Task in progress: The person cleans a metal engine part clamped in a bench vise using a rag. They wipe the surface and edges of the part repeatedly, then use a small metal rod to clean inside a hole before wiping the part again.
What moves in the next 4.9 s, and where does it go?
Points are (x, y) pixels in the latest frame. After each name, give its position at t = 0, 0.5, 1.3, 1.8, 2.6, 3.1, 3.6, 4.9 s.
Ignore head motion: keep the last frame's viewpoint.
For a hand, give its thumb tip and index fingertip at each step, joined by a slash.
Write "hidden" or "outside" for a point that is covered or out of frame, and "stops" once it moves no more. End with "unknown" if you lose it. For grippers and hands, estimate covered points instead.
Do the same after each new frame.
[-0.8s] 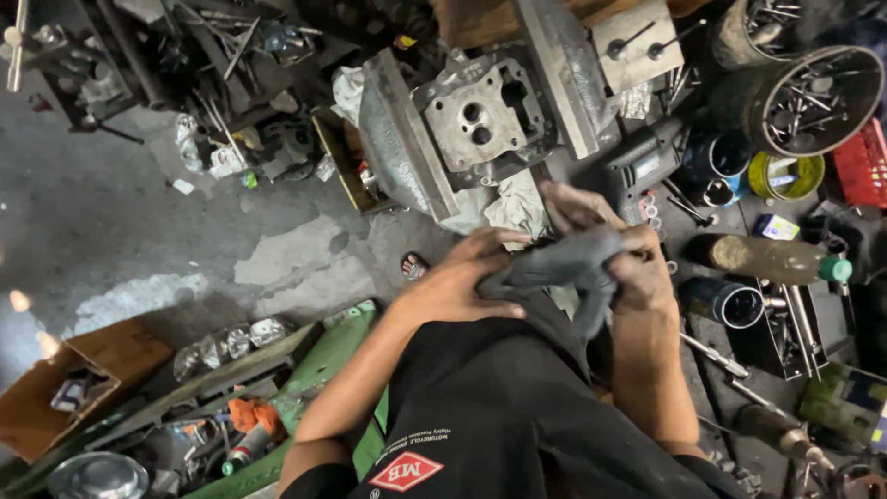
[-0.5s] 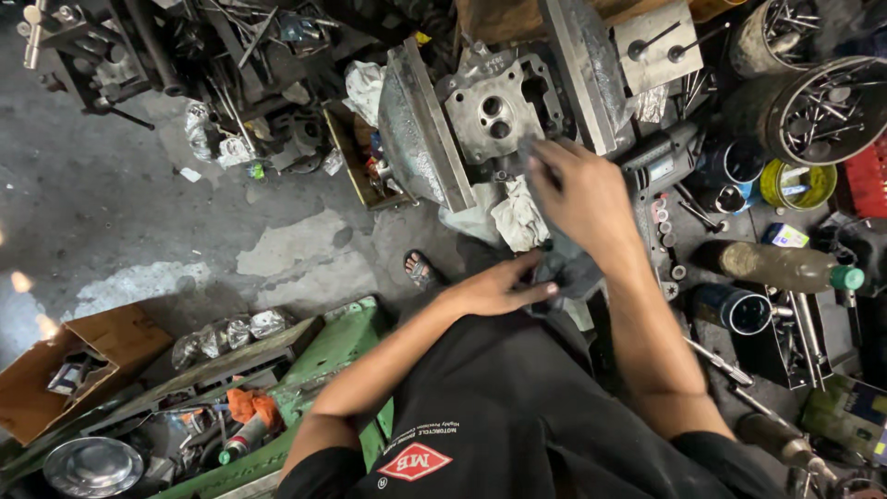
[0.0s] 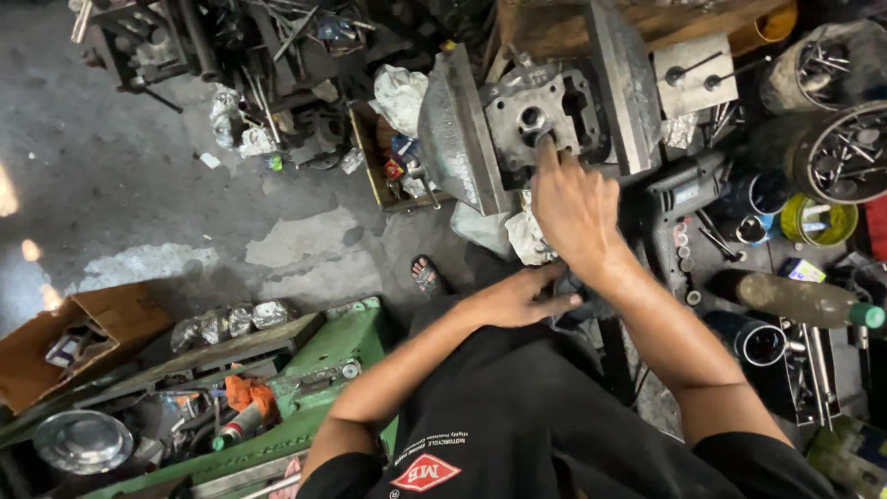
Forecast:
dark grey rag: (571, 288) (606, 255) (606, 264) (608, 263) (592, 264) (591, 240) (594, 248) (586, 219)
left hand: (575, 305)/(574, 277) (579, 292)/(579, 268) (584, 282)/(575, 274) (587, 284)/(576, 275) (581, 278)/(579, 257) (555, 270)/(563, 259) (560, 279)/(566, 265) (561, 280)/(575, 266)
right hand: (544, 172)/(553, 147) (567, 195)/(528, 194) (591, 149)/(570, 122) (604, 156)/(582, 150) (565, 166)/(534, 140) (572, 142)/(565, 122) (591, 152)/(590, 136) (585, 160)/(572, 142)

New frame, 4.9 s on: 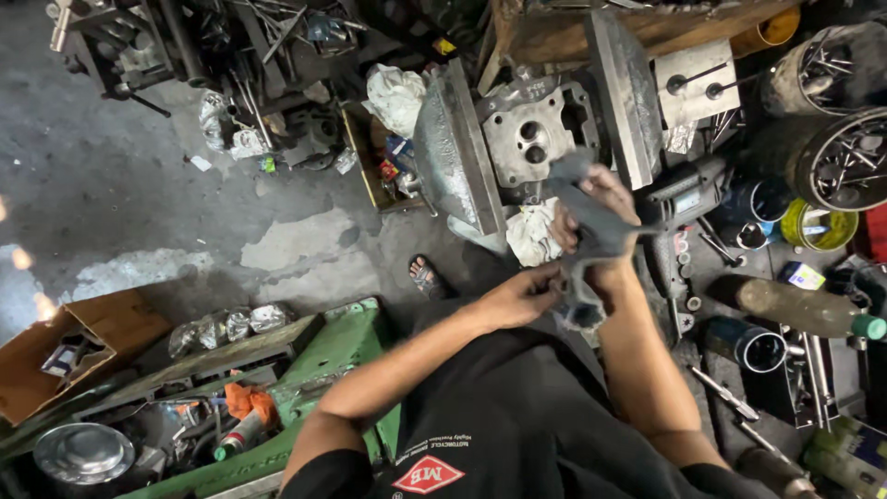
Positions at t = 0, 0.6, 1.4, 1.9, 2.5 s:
dark grey rag: (589, 236) (553, 282) (563, 275) (548, 292) (543, 301)
left hand: (564, 294)/(578, 279) (562, 299)/(566, 279) (555, 288)/(562, 264) (530, 291)/(533, 255) (505, 299)/(507, 281)
right hand: (589, 179)/(576, 160) (561, 223)/(541, 215) (565, 237)/(565, 198) (567, 269)/(555, 258) (548, 256)/(544, 250)

